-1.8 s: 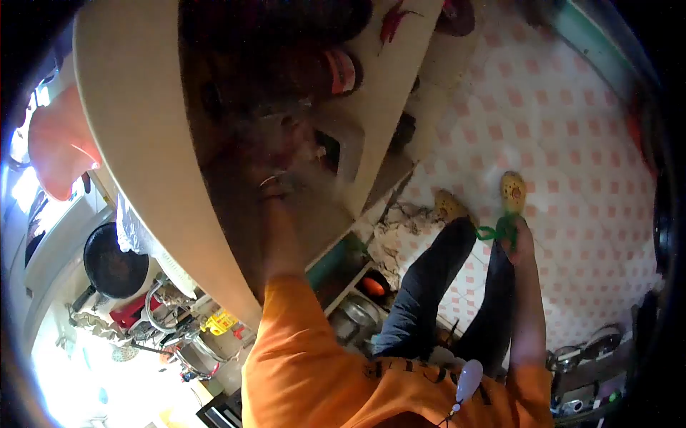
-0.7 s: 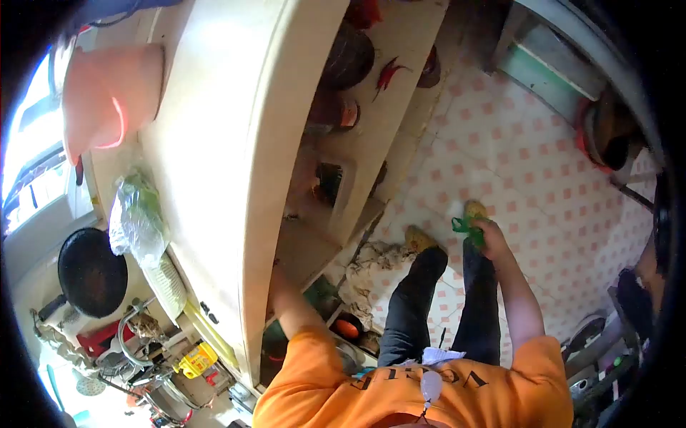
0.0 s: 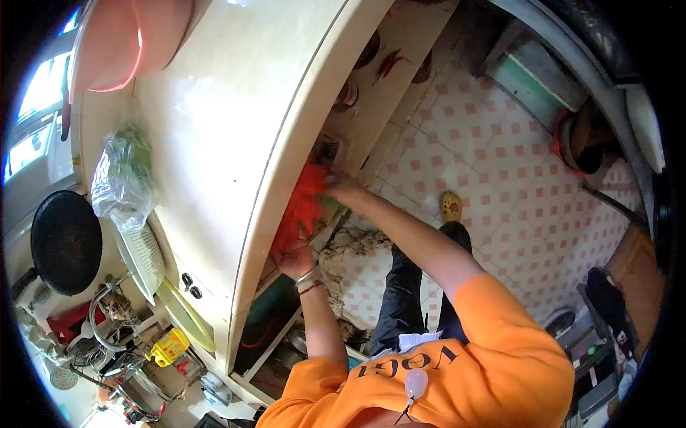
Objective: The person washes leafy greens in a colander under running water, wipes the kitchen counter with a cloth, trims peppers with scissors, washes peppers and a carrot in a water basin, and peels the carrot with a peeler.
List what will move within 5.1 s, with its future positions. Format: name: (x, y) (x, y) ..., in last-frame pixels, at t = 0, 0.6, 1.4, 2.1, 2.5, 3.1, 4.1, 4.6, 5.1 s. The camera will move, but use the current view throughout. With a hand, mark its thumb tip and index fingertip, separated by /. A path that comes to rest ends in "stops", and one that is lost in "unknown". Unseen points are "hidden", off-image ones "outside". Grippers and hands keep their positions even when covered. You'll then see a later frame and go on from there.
small green plastic bag: hidden hidden hidden (370, 96) (356, 169) (368, 222) hidden hidden hidden
red plastic bag: (303, 209) (311, 225) (313, 224) (306, 210) (297, 218) (316, 217) (375, 206) (369, 213) (371, 202)
left hand: (270, 241)/(272, 220) (279, 226)/(287, 209) (287, 222)/(292, 207) (287, 216)/(293, 203) (276, 231)/(279, 220) (284, 246)/(283, 231) (376, 241)/(374, 217) (344, 251)/(351, 231) (302, 204)/(288, 194)
right hand: (324, 195)/(321, 167) (374, 106)/(376, 86) (355, 138)/(345, 128) (381, 111)/(374, 98) (361, 180)/(350, 169) (363, 224)/(357, 212) unknown

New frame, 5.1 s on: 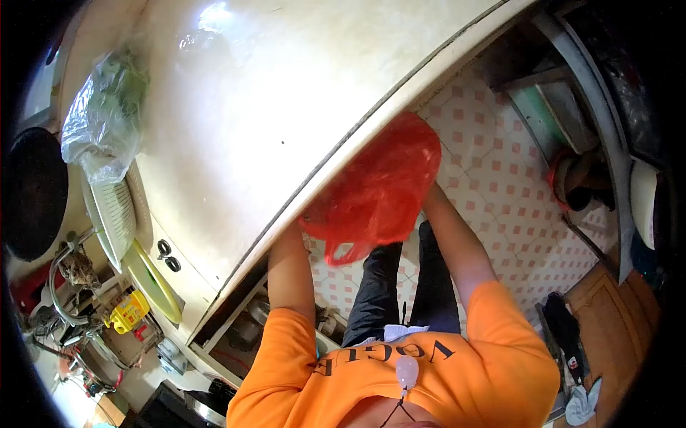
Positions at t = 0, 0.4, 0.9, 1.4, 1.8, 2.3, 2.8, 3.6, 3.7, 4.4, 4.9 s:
small green plastic bag: hidden hidden hidden (452, 175) hidden hidden hidden (426, 159) (484, 245) (608, 190) hidden
red plastic bag: (402, 195) (403, 187) (404, 178) (362, 215) (319, 239) (353, 285) (361, 253) (408, 242) (421, 244) (553, 258) hidden

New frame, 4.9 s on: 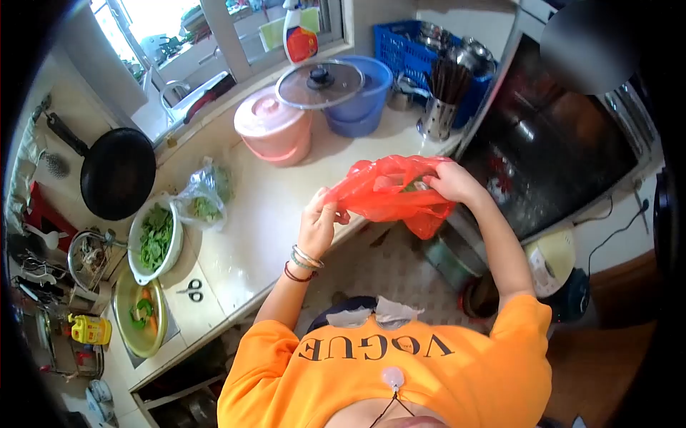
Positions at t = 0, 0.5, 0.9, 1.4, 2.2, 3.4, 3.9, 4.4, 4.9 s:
small green plastic bag: (416, 186) hidden hidden hidden hidden (367, 45) stops
red plastic bag: (391, 190) (376, 40) (346, 35) (352, 42) (347, 77) (349, 71) (350, 84) (352, 74) (355, 69)
glass pot lid: (319, 83) (324, 84) (296, 80) (277, 96) (271, 98) stops
left hand: (332, 194)/(347, 194) (326, 71)/(317, 69) (299, 72)/(290, 71) (281, 89)/(271, 82) (331, 77)/(335, 73) (327, 56)/(318, 67) (328, 66)/(315, 69) (341, 93)/(340, 90) (336, 84)/(328, 82)
right hand: (425, 178)/(421, 170) (405, 21)/(402, 13) (365, 28)/(360, 26) (377, 24)/(366, 26) (356, 75)/(361, 75) (377, 83)/(377, 75) (383, 110)/(379, 104) (388, 103)/(388, 100) (385, 72)/(392, 71)

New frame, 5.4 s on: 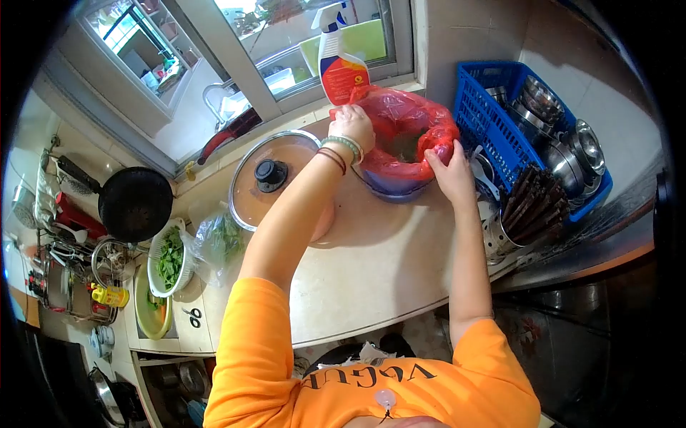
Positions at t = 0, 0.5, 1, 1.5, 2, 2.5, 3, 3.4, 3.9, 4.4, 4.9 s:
red plastic bag: (405, 136) (399, 146) (399, 148) (402, 151) (390, 150) (364, 133) stops
glass pot lid: (274, 179) (274, 179) (274, 179) (274, 179) (274, 179) (280, 180) (389, 151) (373, 150) (354, 149) (354, 149) hidden
blue plastic bucket: (402, 153) (399, 157) (398, 161) (393, 171) (393, 171) (393, 171) (393, 171) (393, 171) (393, 171) (393, 171) hidden
left hand: (368, 133)/(353, 110) (354, 124)/(351, 120) (353, 127)/(358, 112) (356, 131)/(359, 114) (323, 132)/(319, 115) (282, 166)/(278, 163) (397, 120)/(396, 117) (305, 239)/(311, 207) (175, 344)/(175, 337) (147, 332)/(149, 329) (162, 299)/(162, 301)
right hand: (428, 149)/(455, 139) (430, 160)/(445, 149) (428, 115)/(434, 112) (425, 117)/(426, 128) (435, 178)/(449, 161) (424, 198)/(439, 170) (422, 216)/(435, 187) (363, 287)/(360, 270) (234, 352)/(231, 348) (151, 316)/(148, 305) (163, 311)/(165, 309)

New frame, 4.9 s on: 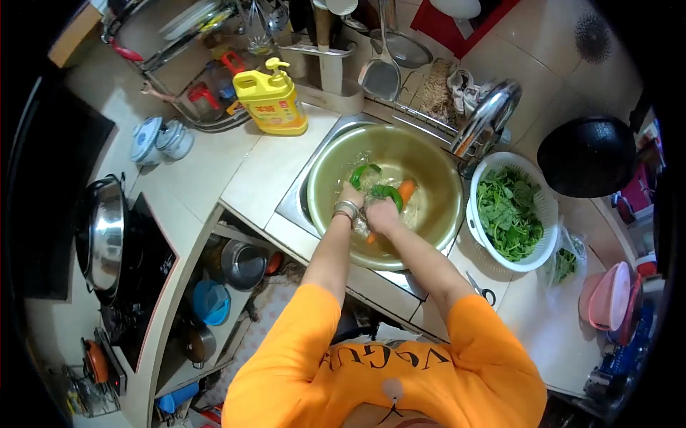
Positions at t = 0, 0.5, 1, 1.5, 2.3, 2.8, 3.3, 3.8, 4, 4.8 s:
long green pepper: (362, 173) (375, 173) (376, 179) (379, 173) (370, 170) (362, 166) (367, 170) (366, 182) (365, 187) (363, 212)
curled green pepper: (389, 194) (402, 201) (405, 202) (401, 167) (401, 167) (401, 167) (393, 165) (387, 166) (383, 158) (380, 168)
left hand: (362, 186)/(346, 182) (362, 164)/(375, 173) (379, 174)/(379, 180) (376, 173)/(378, 180) (368, 165)/(377, 172) (353, 158)/(362, 167) (363, 168)/(372, 170) (386, 175)/(382, 168) (383, 167)/(381, 166) (381, 169)/(382, 174)
right hand: (371, 213)/(373, 213) (379, 202)/(382, 203) (371, 201)/(375, 201) (377, 199)/(379, 202) (377, 192)/(377, 195) (394, 189)/(398, 192) (394, 172)/(394, 176) (371, 189)/(382, 186) (376, 193)/(379, 195) (378, 194)/(379, 196)

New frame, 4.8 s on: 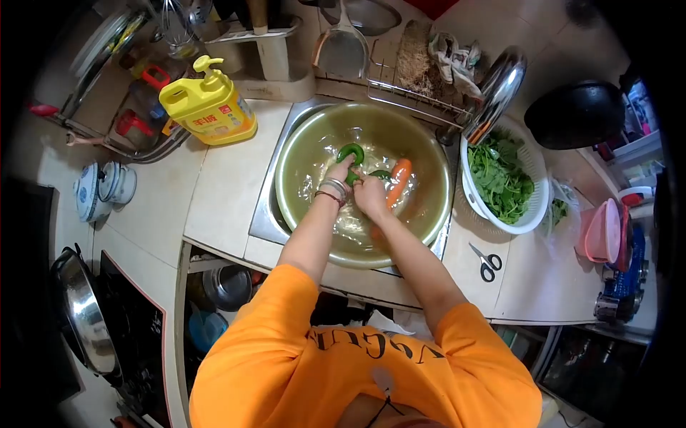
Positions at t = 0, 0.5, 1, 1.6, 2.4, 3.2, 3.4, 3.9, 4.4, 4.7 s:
orange carrot: (396, 186) (396, 186) (396, 186) (396, 186) (396, 186) (396, 186) (396, 186) (396, 186) (381, 192) (363, 223)
left hand: (350, 152)/(352, 158) (350, 153)/(352, 158) (341, 152)/(348, 160) (346, 155)/(345, 161) (354, 144)/(357, 147) (355, 156)/(356, 160) (354, 149)/(357, 156) (350, 148)/(355, 158) (354, 160)/(339, 138) (379, 181)/(377, 161)
right hand: (356, 182)/(356, 184) (361, 182)/(363, 180) (355, 172)/(356, 173) (354, 183)/(358, 182) (368, 170)/(375, 166) (356, 171)/(358, 168) (358, 171)/(358, 169) (362, 178)/(364, 180) (386, 190)/(395, 180) (390, 194)/(396, 187)

